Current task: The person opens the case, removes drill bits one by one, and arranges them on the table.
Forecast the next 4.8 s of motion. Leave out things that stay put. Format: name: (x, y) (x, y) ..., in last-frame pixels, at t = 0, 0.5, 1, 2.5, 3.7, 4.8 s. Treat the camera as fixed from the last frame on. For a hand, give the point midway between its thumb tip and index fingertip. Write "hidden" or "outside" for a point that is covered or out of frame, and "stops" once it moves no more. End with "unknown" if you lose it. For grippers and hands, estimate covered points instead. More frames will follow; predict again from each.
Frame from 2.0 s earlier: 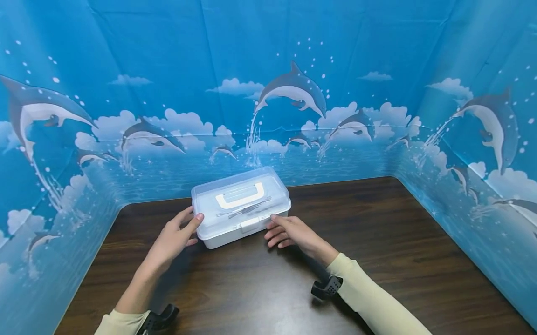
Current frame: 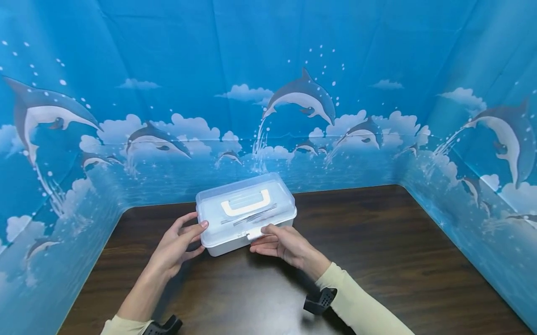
white plastic case with clear lid: (246, 216) (246, 216) (247, 215) (255, 221) (255, 239) (256, 242)
left hand: (195, 217) (193, 215) (206, 222) (197, 205) (204, 198) (202, 188)
right hand: (252, 234) (260, 242) (285, 202) (289, 190) (293, 197) (298, 193)

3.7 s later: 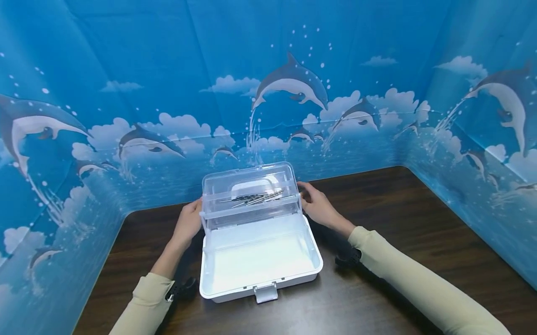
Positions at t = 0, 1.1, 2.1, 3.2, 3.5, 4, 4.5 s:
dark twist drill bit: hidden hidden (268, 191) (271, 186) (287, 179) (320, 181) (323, 196)
left hand: (201, 197) (197, 187) (208, 195) stops
right hand: (291, 188) (296, 184) (278, 192) (279, 183) (298, 177) (329, 182) (332, 195)

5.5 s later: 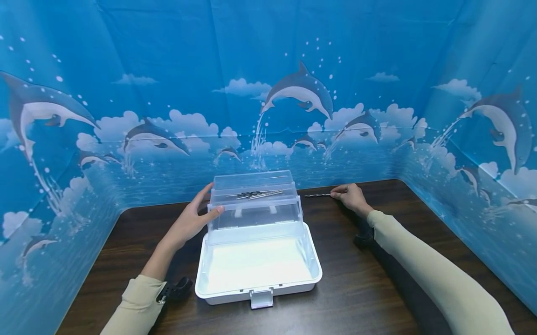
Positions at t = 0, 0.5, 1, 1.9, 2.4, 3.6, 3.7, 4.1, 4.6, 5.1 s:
silver twist drill bit: hidden hidden hidden hidden hidden (265, 196) (265, 195) (268, 195) (284, 181) (308, 181)
right hand: (326, 193) (326, 192) (320, 182) (273, 193) (274, 194) (274, 194) (274, 194) (276, 190) (295, 178) (317, 179)

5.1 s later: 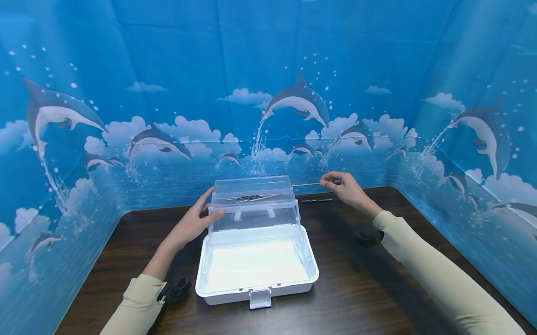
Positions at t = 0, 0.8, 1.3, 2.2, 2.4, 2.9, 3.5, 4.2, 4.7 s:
silver twist drill bit: (305, 184) (317, 201) stops
right hand: (315, 183) (324, 199) (324, 201) (323, 202) (324, 201) (321, 184) (289, 181) (274, 194) (272, 197)

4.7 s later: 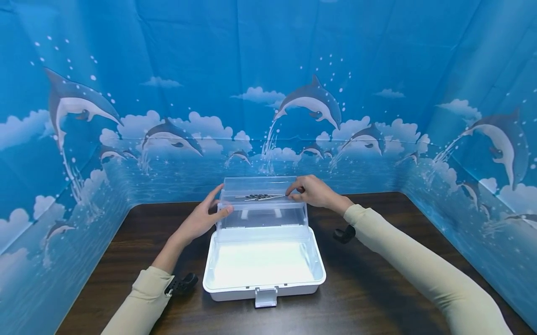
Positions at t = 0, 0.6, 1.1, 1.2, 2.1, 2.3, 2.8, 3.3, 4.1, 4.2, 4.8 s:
thin silver drill bit: hidden hidden (279, 198) (280, 198) (282, 198) (285, 194) (300, 185) (327, 192) (328, 205) stops
right hand: (281, 196) (282, 197) (283, 198) (283, 199) (286, 197) (288, 194) (308, 187) (333, 193) (333, 204) stops

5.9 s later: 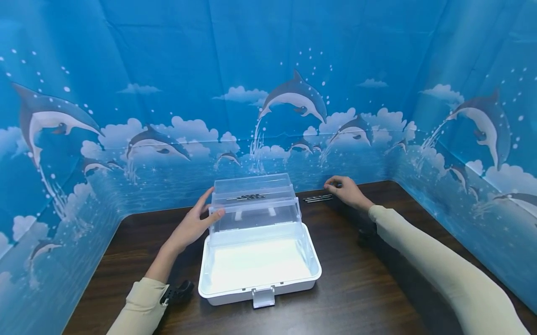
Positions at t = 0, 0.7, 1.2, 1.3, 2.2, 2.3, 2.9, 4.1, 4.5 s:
short dark twist drill bit: hidden hidden (251, 196) (251, 196) (252, 196) (252, 195) (275, 184) (318, 201) (319, 202)
right hand: (319, 186) (276, 178) (256, 197) (255, 198) (256, 197) (257, 195) (281, 185) (322, 200) (322, 202)

